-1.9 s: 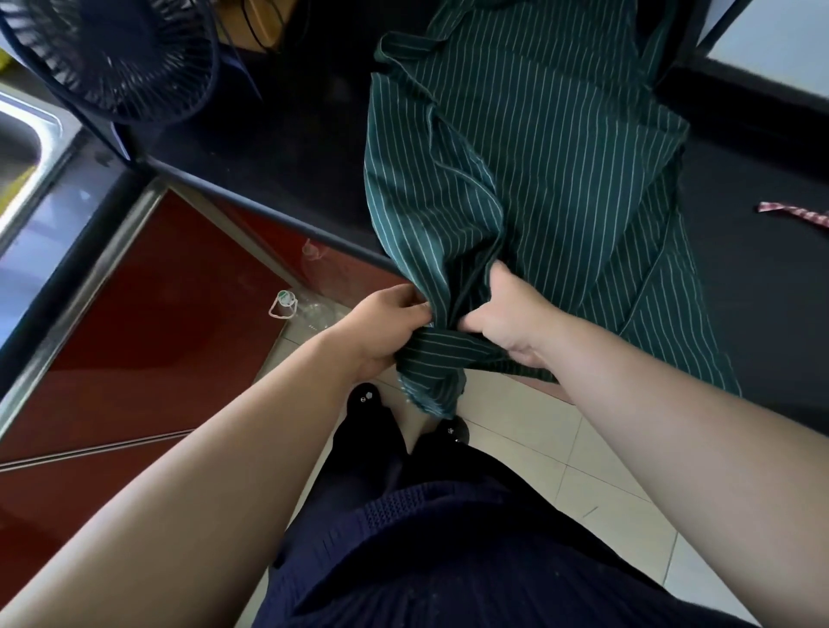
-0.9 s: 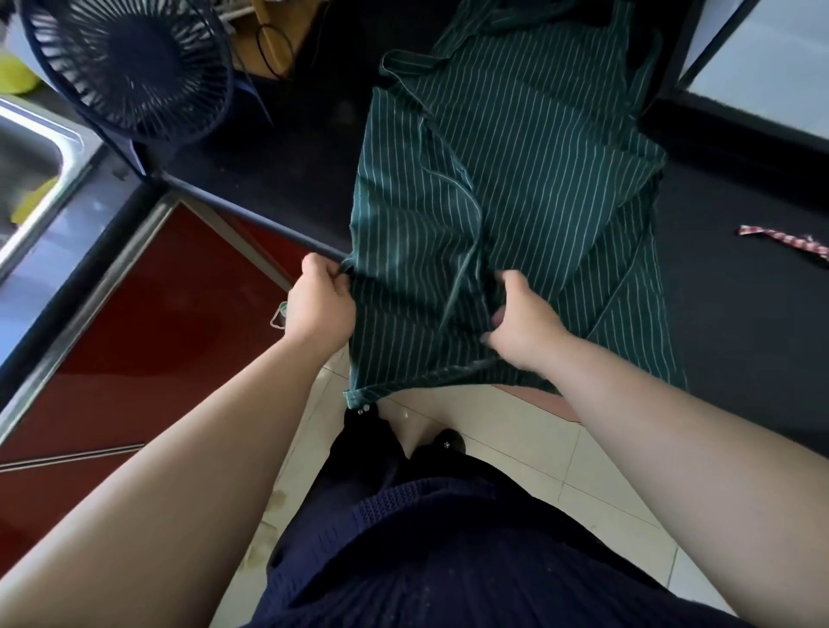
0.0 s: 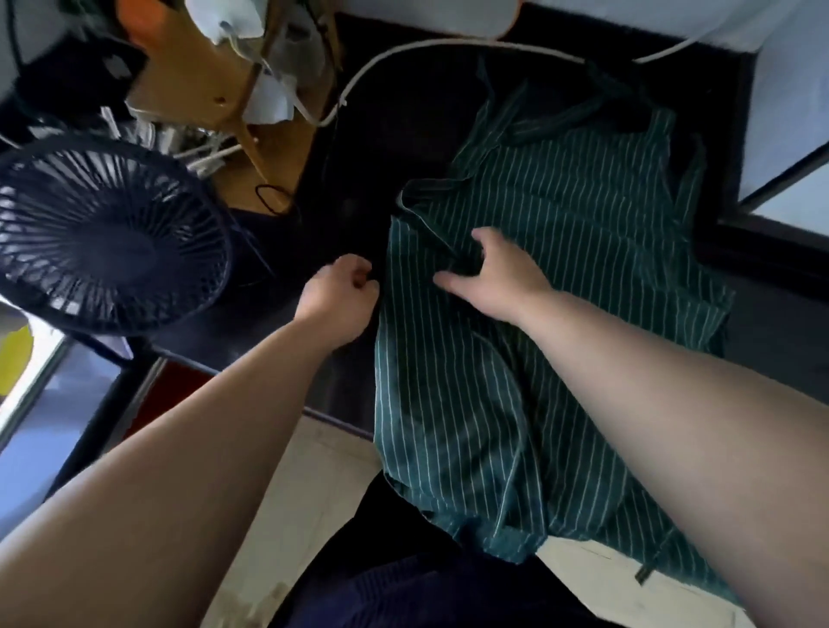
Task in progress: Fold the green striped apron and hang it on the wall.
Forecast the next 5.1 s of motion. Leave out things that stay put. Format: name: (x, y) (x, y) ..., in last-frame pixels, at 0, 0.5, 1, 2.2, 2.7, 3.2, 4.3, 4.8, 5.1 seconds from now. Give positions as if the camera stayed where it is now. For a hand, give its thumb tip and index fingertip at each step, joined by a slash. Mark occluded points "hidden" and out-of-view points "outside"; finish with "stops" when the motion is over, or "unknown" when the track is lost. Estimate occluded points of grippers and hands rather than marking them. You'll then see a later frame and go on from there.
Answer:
green striped apron: (557, 330) (545, 344) (547, 341) (531, 322) (559, 326) (563, 323) (554, 371) (553, 376) (545, 339)
left hand: (372, 276)/(368, 259) (443, 245)/(442, 217) (474, 245)/(464, 196) (424, 417)/(419, 364) (374, 448)/(368, 433) (389, 492)/(394, 481) outside outside/(290, 573) (332, 612)/(316, 551)
right hand: (436, 271)/(473, 229) (520, 236)/(533, 240) (546, 262)/(556, 247) (643, 400)/(647, 395) (550, 460)/(551, 497) (484, 512)/(483, 525) (502, 579)/(504, 555) (519, 606)/(526, 626) (576, 565)/(582, 607)

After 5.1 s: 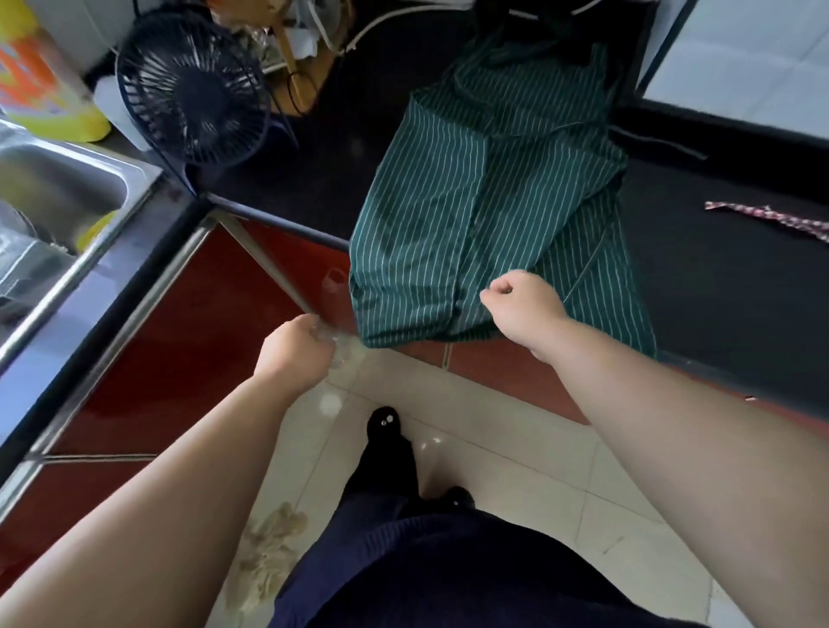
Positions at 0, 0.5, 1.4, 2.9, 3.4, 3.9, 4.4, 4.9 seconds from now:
green striped apron: (499, 201) (499, 201) (509, 198) (524, 188) (483, 190) (482, 192) (484, 165) (481, 159)
left hand: (324, 336)/(316, 313) (428, 182)/(436, 160) (512, 192)/(521, 150) (565, 232)/(561, 194) (466, 197)/(466, 175) (460, 170)/(467, 136) (464, 148)/(462, 129) (474, 284)/(479, 240)
right hand: (492, 293)/(495, 316) (565, 190)/(577, 186) (707, 209)/(703, 222) (658, 119)/(675, 141) (521, 152)/(525, 156) (498, 180)/(513, 141) (531, 133)/(551, 165) (562, 242)/(570, 238)

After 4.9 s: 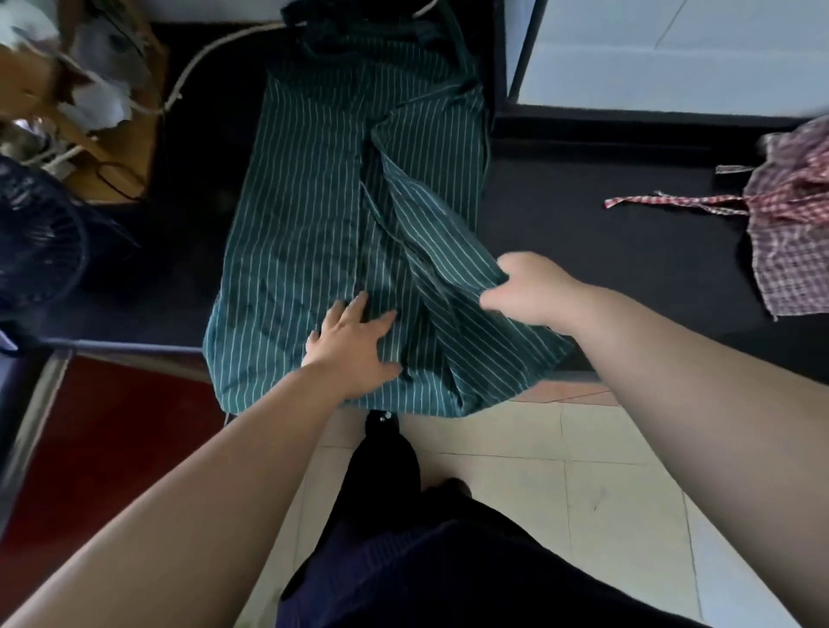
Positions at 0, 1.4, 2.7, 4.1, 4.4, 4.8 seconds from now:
green striped apron: (369, 214) (353, 225) (362, 208) (354, 221) (356, 219) (359, 212)
left hand: (403, 362)/(395, 304) (353, 361)/(333, 368) (281, 316)/(261, 291) (228, 335)/(226, 332) (234, 319)/(213, 300) (293, 315)/(285, 311)
right hand: (483, 298)/(490, 290) (422, 368)/(442, 361) (419, 313)/(451, 290) (514, 367)/(498, 368) (477, 336)/(500, 332) (403, 324)/(437, 290)

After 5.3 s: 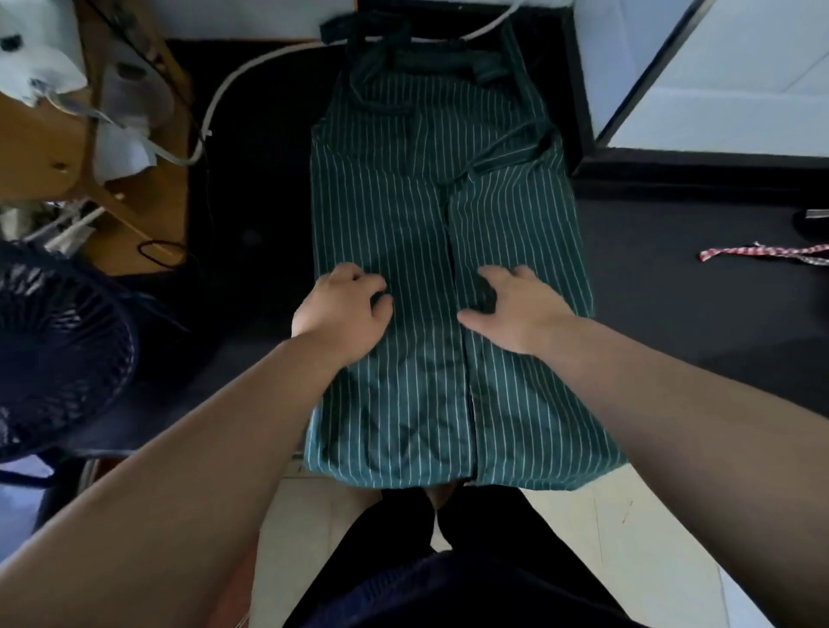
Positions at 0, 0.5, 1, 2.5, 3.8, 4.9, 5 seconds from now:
green striped apron: (451, 265) (449, 270) (446, 261) (445, 266) (433, 239) (437, 201) (438, 210)
left hand: (386, 292)/(383, 280) (453, 237)/(440, 238) (423, 197)/(411, 194) (446, 245)/(423, 180) (440, 223)/(411, 148) (422, 294)/(391, 244) (425, 321)/(390, 254)
right hand: (462, 304)/(480, 260) (482, 185)/(480, 173) (461, 207)/(434, 167) (452, 220)/(446, 184) (465, 221)/(468, 220) (466, 276)/(477, 236) (468, 317)/(481, 265)

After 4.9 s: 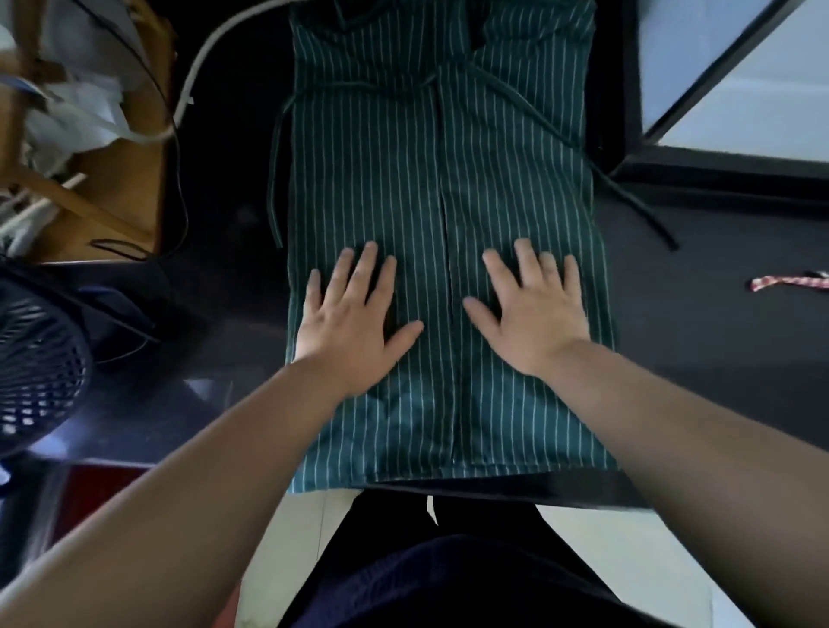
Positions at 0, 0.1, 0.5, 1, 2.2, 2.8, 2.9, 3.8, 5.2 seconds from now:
green striped apron: (443, 201) (444, 213) (441, 233) (446, 258) (449, 247) (456, 251) (456, 252) (457, 242) (455, 200)
left hand: (417, 310)/(388, 247) (418, 341)/(385, 259) (410, 432)/(420, 367) (399, 513)/(421, 415) (419, 489)/(444, 425) (368, 426)/(356, 367) (357, 416)/(327, 383) (281, 418)/(316, 387) (316, 350)/(336, 287)
right hand: (470, 291)/(488, 243) (468, 339)/(490, 277) (464, 409)/(464, 381) (507, 514)/(484, 421) (553, 438)/(535, 410) (582, 401)/(585, 389) (583, 400)/(587, 392) (619, 406)/(606, 366) (586, 337)/(600, 313)

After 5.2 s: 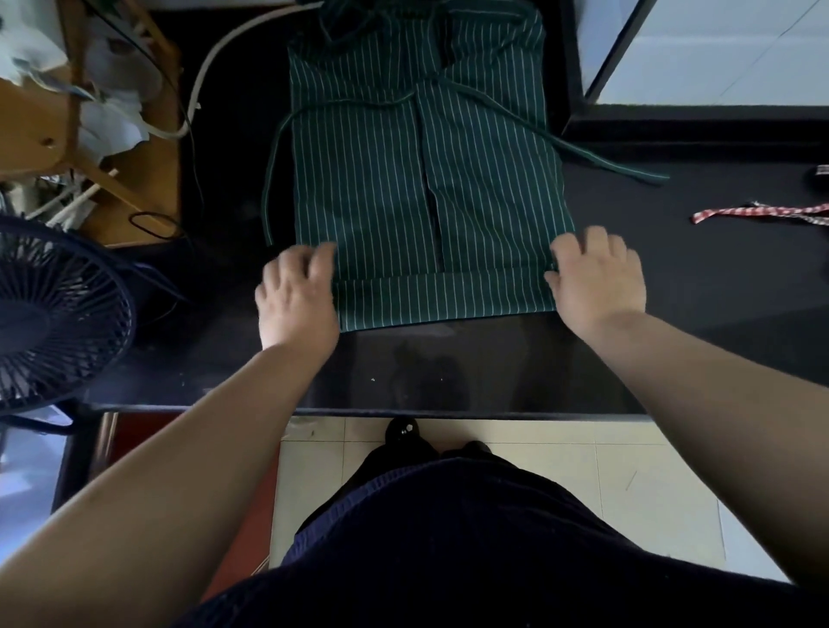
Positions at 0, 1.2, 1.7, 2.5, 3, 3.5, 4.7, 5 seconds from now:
green striped apron: (425, 162) (425, 189) (426, 186) (421, 198) (416, 198) (403, 231) (409, 214) (413, 220)
left hand: (320, 301)/(332, 247) (311, 297)/(293, 304) (381, 367)/(364, 287) (310, 294)/(290, 281) (378, 361)/(363, 288) (335, 321)/(330, 322) (312, 291)/(299, 261) (311, 292)/(298, 263)
right hand: (550, 272)/(561, 252) (553, 284)/(565, 278) (500, 308)/(497, 280) (547, 285)/(559, 266) (480, 334)/(475, 279) (489, 323)/(492, 307) (520, 279)/(523, 246) (547, 249)/(546, 210)

